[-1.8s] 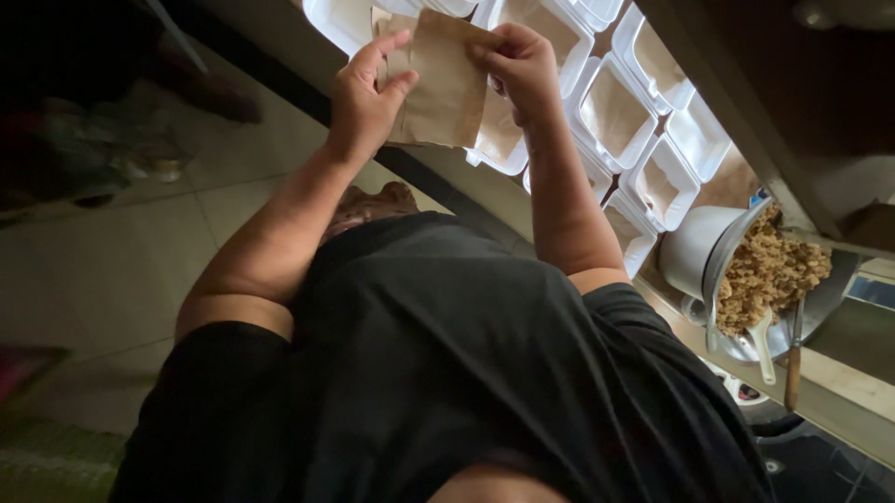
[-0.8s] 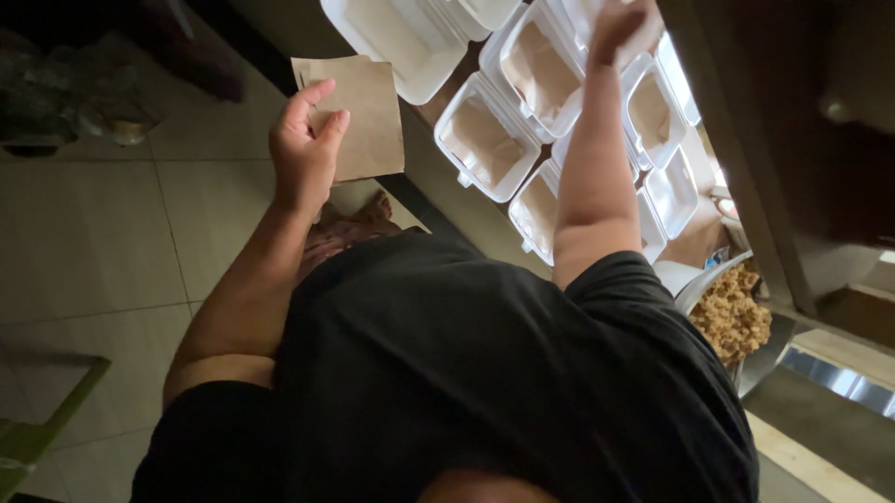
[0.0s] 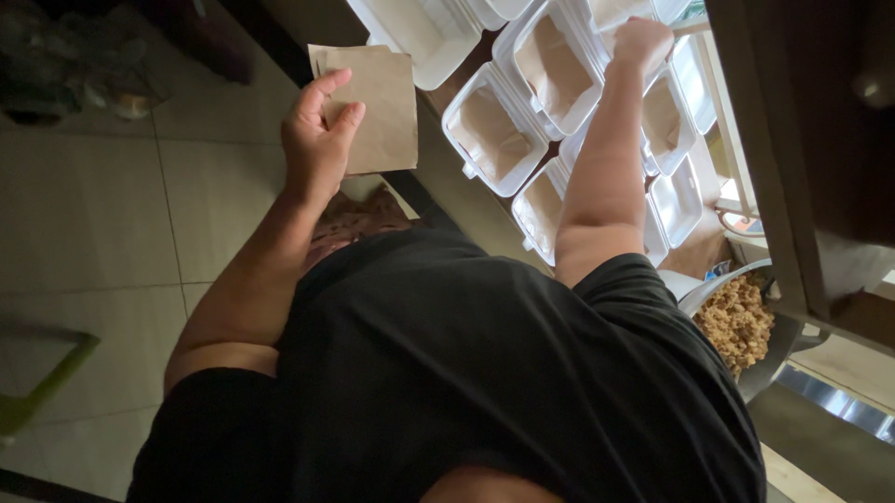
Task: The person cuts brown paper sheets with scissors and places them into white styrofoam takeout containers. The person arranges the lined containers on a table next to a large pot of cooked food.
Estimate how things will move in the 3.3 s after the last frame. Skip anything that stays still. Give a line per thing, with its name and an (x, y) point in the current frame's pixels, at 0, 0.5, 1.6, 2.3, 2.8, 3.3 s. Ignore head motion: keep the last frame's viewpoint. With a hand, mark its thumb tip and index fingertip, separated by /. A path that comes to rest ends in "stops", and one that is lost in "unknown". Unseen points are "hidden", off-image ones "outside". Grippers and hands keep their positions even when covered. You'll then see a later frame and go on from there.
stack of brown paper sheets: (369, 110) (371, 116) (377, 92) (314, 21) (266, 26) (248, 18)
left hand: (362, 104)/(348, 70) (363, 112)/(350, 80) (367, 92)/(350, 49) (302, 5)/outside (252, 14)/outside (235, 9)/outside
right hand: (628, 28)/(638, 19) (626, 28)/(630, 22) outside (503, 11)/(505, 12) unknown

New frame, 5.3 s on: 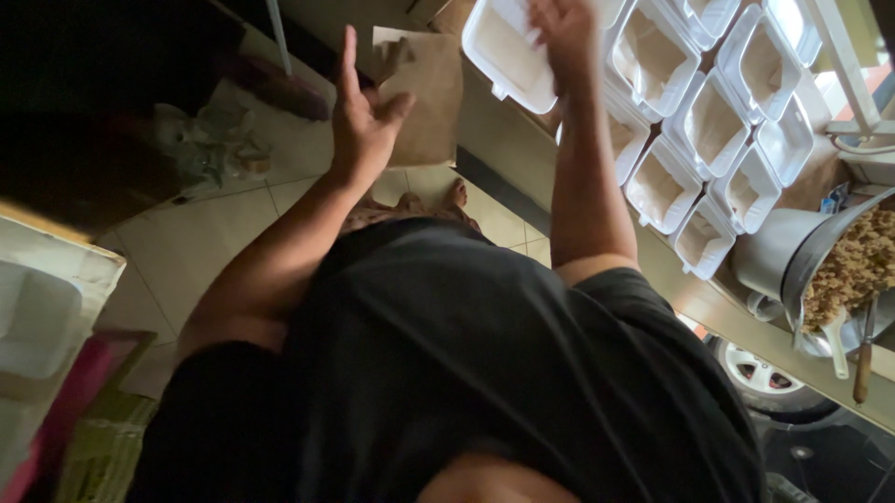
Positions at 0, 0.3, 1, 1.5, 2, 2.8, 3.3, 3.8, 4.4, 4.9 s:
stack of brown paper sheets: (418, 98) (433, 97) (441, 105) (435, 122) (437, 114) (477, 138) (591, 227) (672, 262) (700, 291) (707, 317)
left hand: (412, 96)/(345, 34) (424, 99)/(371, 36) (408, 89)/(421, 90) (411, 102)/(417, 96) (424, 104)/(429, 92) (465, 122)/(465, 109) (590, 242)/(592, 213) (669, 269)/(693, 234) (695, 273)/(704, 263) (714, 310)/(725, 288)
right hand: (514, 24)/(516, 28) (461, 99)/(472, 97) (483, 98)/(489, 96) (504, 105)/(509, 109) (469, 135)/(492, 112) (518, 148)/(522, 146) (606, 206)/(618, 201) (675, 269)/(676, 251) (708, 330)/(707, 302) (699, 336)/(698, 323)

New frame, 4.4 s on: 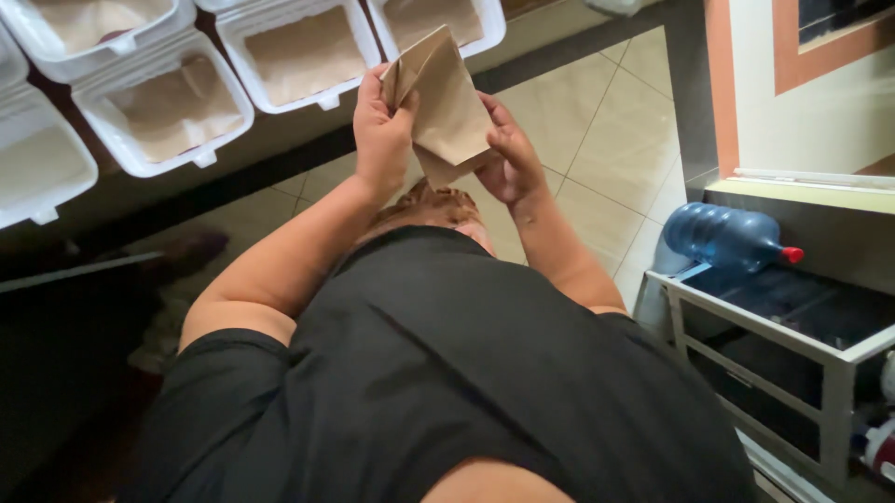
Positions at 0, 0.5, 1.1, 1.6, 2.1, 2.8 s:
stack of brown paper sheets: (441, 106) (536, 83) (566, 69) (541, 46) (526, 22) outside
left hand: (417, 94)/(409, 74) (521, 75)/(502, 40) (546, 81)/(526, 72) (503, 53)/(489, 42) (484, 98)/(468, 83) (469, 108)/(451, 92)
right hand: (487, 137)/(470, 99) (561, 106)/(553, 88) (600, 74)/(584, 58) (584, 49)/(579, 33) (557, 31)/(554, 23) outside

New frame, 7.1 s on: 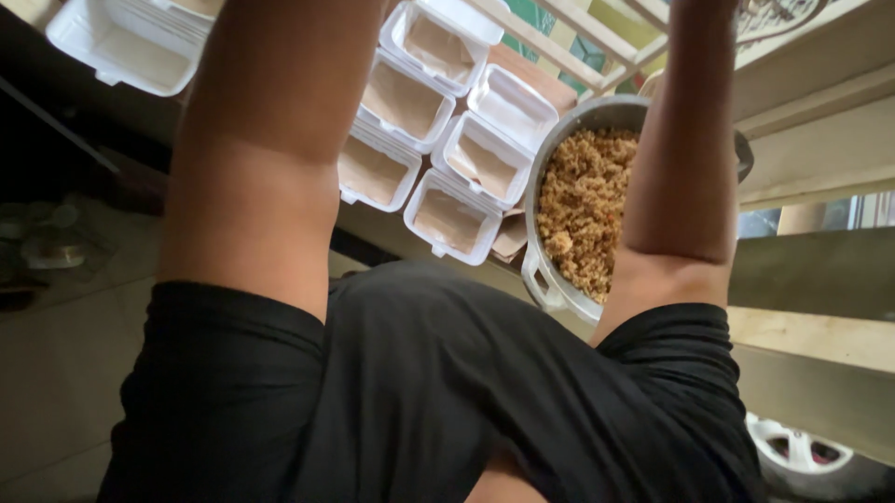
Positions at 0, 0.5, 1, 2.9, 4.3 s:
black-handled scissors: hidden hidden (417, 137) (450, 180) (412, 228)
brown paper sheet: hidden hidden hidden (396, 99) (385, 165)

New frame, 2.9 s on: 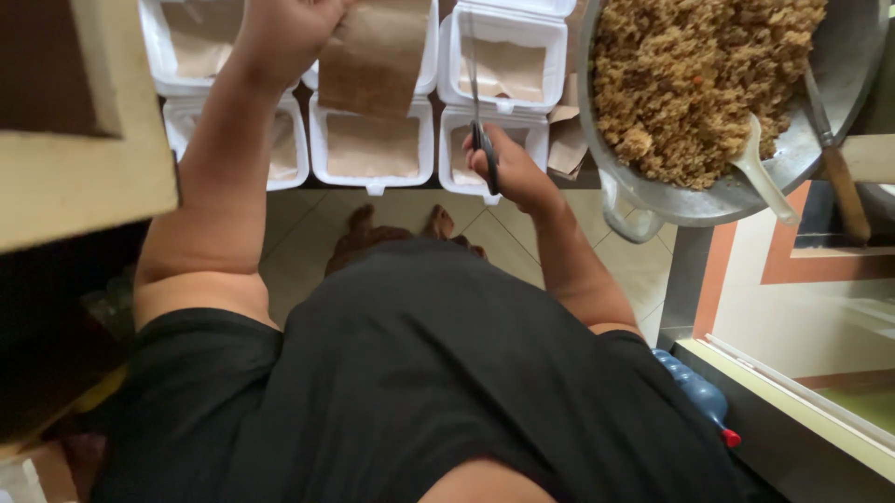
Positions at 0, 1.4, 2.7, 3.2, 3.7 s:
black-handled scissors: (478, 126) (459, 199) (441, 193) stops
brown paper sheet: (373, 56) (401, 151) (415, 169) stops
left hand: (335, 14)/(340, 19) (375, 161)/(407, 126) (385, 180)/(425, 142) (389, 185)/(428, 145) (389, 188)/(428, 148)
right hand: (468, 160)/(466, 149) (474, 233)/(477, 223) (465, 230)/(458, 219) (465, 229)/(451, 219) (462, 226)/(436, 210)

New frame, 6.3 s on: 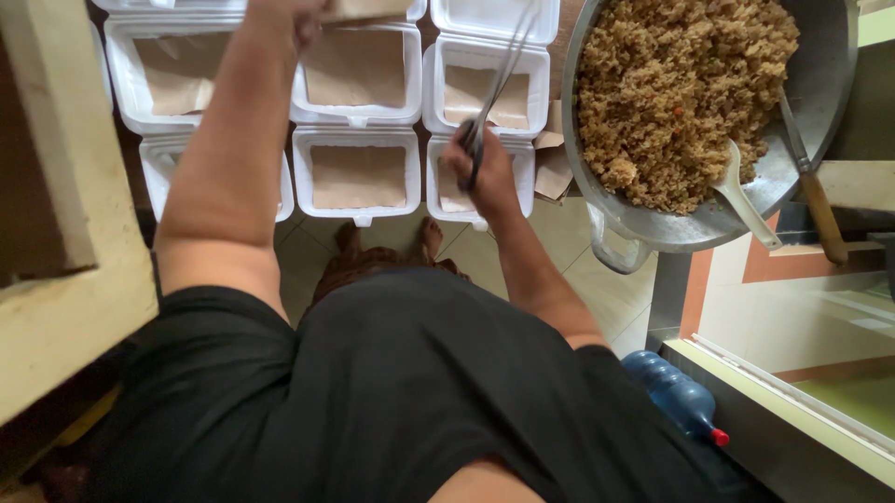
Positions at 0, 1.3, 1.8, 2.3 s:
black-handled scissors: (481, 120) (421, 23) hidden hidden
brown paper sheet: (364, 11) (391, 87) (366, 148) (335, 112)
left hand: (348, 5)/outside (370, 47)/(358, 23) (345, 140)/(336, 128) (311, 127)/(297, 107)
right hand: (451, 149)/(458, 141) (397, 17)/(415, 8) unknown

